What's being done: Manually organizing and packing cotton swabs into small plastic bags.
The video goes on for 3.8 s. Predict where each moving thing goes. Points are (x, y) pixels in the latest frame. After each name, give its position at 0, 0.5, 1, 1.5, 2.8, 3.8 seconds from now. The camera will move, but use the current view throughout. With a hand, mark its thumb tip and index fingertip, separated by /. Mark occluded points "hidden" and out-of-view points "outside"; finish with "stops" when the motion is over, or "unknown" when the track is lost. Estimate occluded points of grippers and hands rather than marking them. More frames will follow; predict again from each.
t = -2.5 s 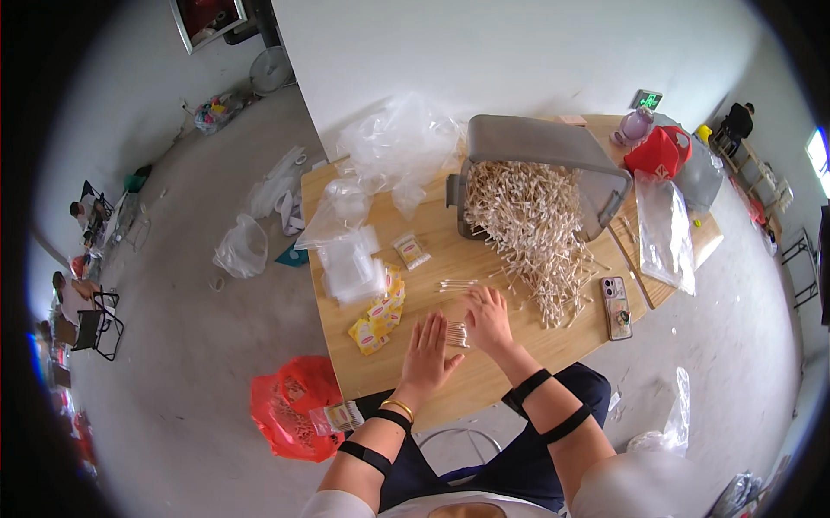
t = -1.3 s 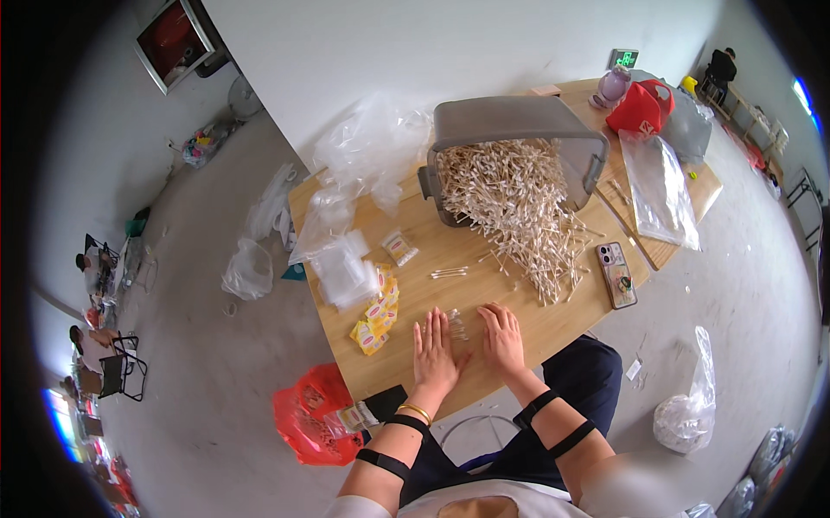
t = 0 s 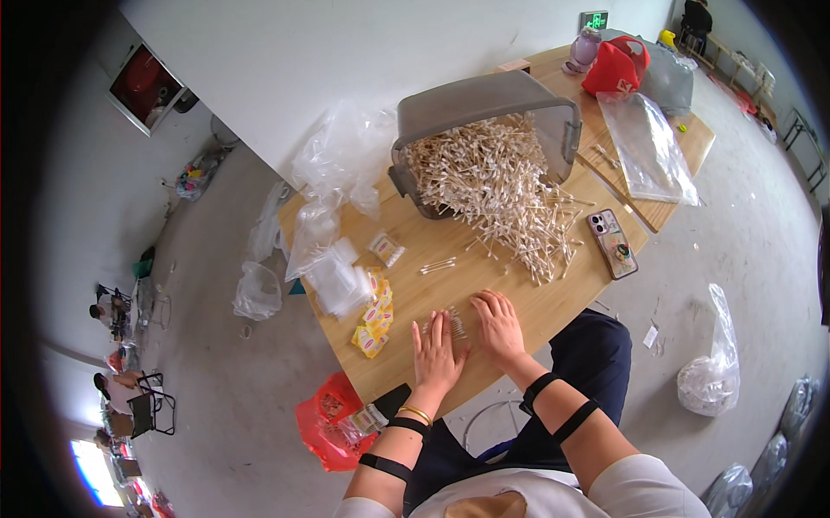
small clear plastic bag with yellow label: (363, 423) (363, 423) (363, 423) (363, 423) (363, 423) (385, 408)
small bunch of cotton swabs: (449, 322) (448, 326) (448, 330) (449, 333) (448, 337) (400, 399)
right hand: (481, 321)/(476, 299) (481, 321)/(475, 299) (481, 321)/(476, 298) (476, 328)/(473, 303) (444, 357)/(449, 312) (413, 407)/(395, 381)

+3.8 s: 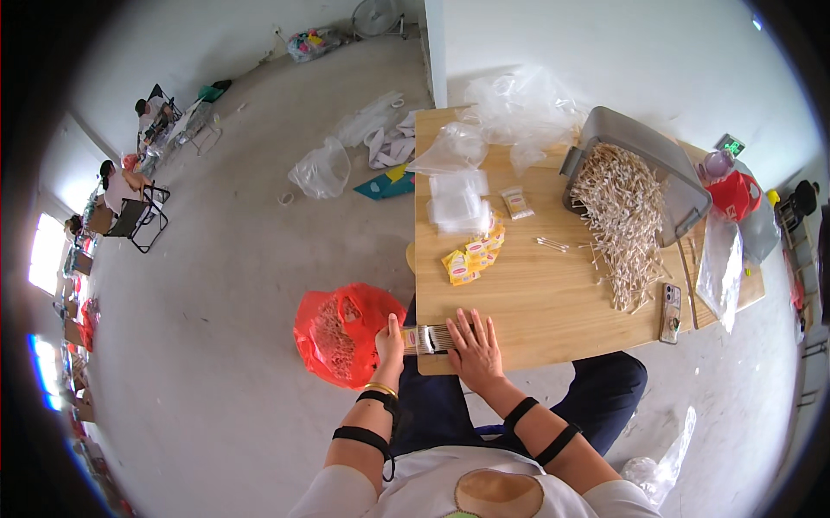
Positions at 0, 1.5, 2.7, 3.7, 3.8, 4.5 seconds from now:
small clear plastic bag with yellow label: (416, 339) (397, 341) (409, 340) stops
small bunch of cotton swabs: (552, 243) (552, 246) hidden (540, 316) stops
left hand: (393, 312)/(398, 338) (429, 315)/(422, 305) unknown
right hand: (449, 352)/(451, 319) (540, 270)/(551, 244) (588, 297)/(595, 297) (570, 285)/(572, 274) (569, 283)/(571, 274) (529, 301)/(542, 284)

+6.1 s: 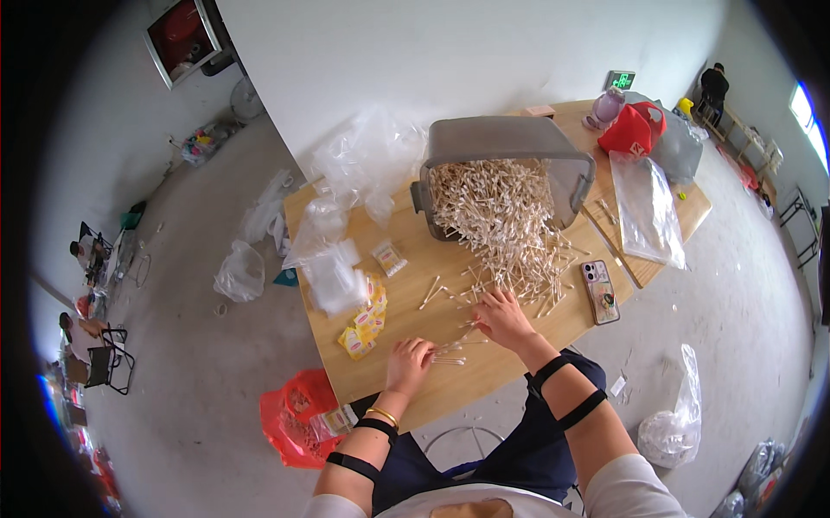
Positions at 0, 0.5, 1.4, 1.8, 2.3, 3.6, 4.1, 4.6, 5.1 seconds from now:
small bunch of cotton swabs: (446, 355) (448, 355) (446, 357) (442, 362) (441, 363) (446, 361) (443, 357) (444, 359) (430, 369)
left hand: (432, 356)/(433, 351) (462, 380)/(447, 344) (452, 387)/(437, 353) (453, 387)/(436, 353) (452, 388)/(429, 351) (454, 387)/(433, 351) (454, 367)/(435, 331) (450, 379)/(430, 343) (442, 384)/(421, 346)
right hand: (481, 322)/(480, 316) (485, 320)/(485, 316) (456, 345)/(456, 340) (444, 305)/(437, 290) (445, 340)/(445, 333) (462, 317)/(463, 316) (454, 332)/(454, 327) (479, 320)/(478, 315) (434, 349)/(428, 337)

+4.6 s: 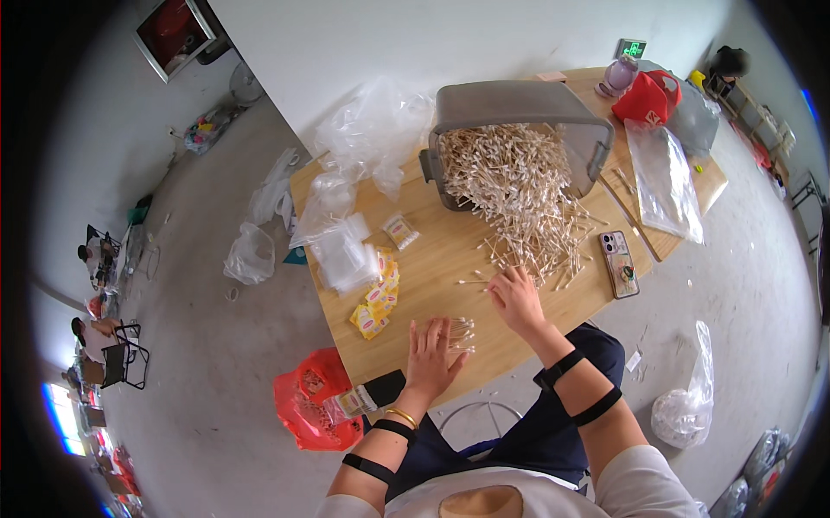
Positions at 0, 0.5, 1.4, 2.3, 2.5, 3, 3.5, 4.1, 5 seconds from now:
small bunch of cotton swabs: (458, 334) (445, 345) (449, 342) (443, 341) stops
left hand: (465, 355)/(444, 318) (457, 360)/(435, 322) (459, 369)/(446, 329) (468, 375)/(444, 335) (466, 382)/(445, 341) (463, 385)/(447, 345) (454, 372)/(429, 327) (431, 367)/(426, 350) (423, 364)/(419, 363)
right hand: (494, 293)/(492, 288) (448, 325)/(442, 313) (478, 315)/(473, 307) (476, 314)/(473, 304) (476, 315)/(473, 304) (474, 316)/(472, 305) (475, 315)/(473, 304) (474, 316)/(472, 306) (457, 359)/(459, 355)

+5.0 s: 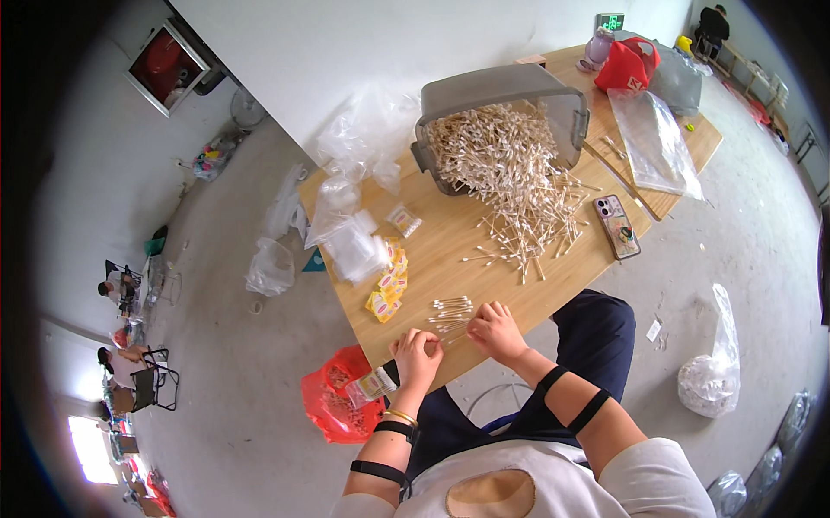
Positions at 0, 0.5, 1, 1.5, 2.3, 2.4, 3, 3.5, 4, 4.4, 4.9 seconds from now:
single cotton swab: (453, 338) (443, 348) (437, 368) (419, 374) (327, 406) (320, 408) hidden hidden hidden hidden hidden
left hand: (438, 344)/(433, 343) (425, 357)/(420, 356) (424, 375)/(426, 375) (412, 383)/(408, 388) (353, 415)/(356, 409) (320, 416)/(314, 410) (440, 365)/(412, 334) (470, 348)/(441, 313) (474, 340)/(451, 305) (478, 340)/(452, 305) unknown
right hand: (469, 334)/(470, 331) (456, 336)/(458, 341) (448, 365)/(449, 363) (431, 369)/(437, 366) (408, 411)/(401, 401) (417, 391)/(411, 382) (505, 307)/(503, 304) (480, 312)/(473, 297) (481, 317)/(472, 303) (487, 316)/(478, 299) (490, 319)/(483, 295)

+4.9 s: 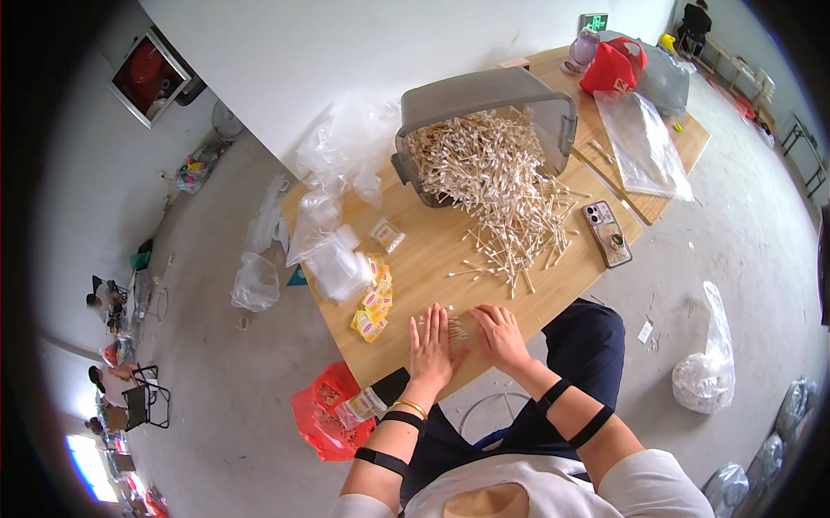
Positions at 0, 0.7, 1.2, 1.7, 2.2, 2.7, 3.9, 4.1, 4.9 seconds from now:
right hand: (482, 333)/(474, 309) (479, 339)/(474, 311) (456, 349)/(455, 312) (454, 343)/(451, 323) (461, 332)/(456, 320) (455, 329)/(449, 317) (451, 364)/(454, 322) (447, 363)/(451, 320) unknown

